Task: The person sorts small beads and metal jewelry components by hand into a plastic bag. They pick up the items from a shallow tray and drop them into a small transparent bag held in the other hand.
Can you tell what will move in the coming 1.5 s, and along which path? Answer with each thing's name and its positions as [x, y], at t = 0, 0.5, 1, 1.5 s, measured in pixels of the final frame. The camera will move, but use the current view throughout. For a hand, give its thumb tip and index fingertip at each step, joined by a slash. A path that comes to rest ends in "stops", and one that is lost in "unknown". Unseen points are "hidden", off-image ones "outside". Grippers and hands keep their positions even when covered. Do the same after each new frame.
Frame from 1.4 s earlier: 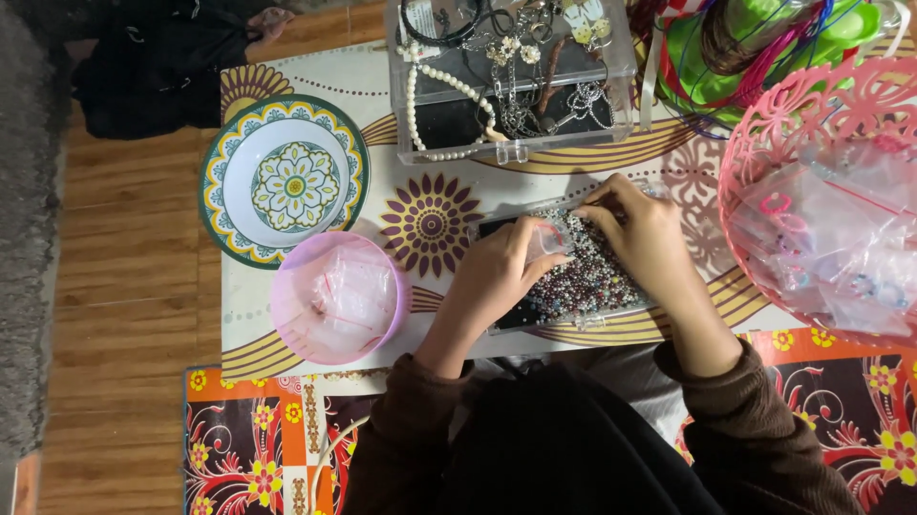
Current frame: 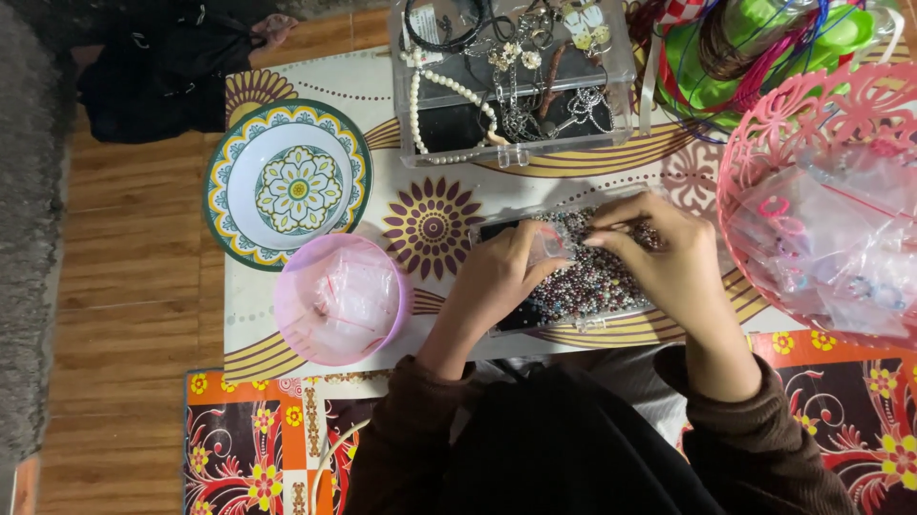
right hand: [584, 238]/[603, 226] [577, 230]/[589, 216] [583, 234]/[603, 222] [580, 216]/[596, 202]

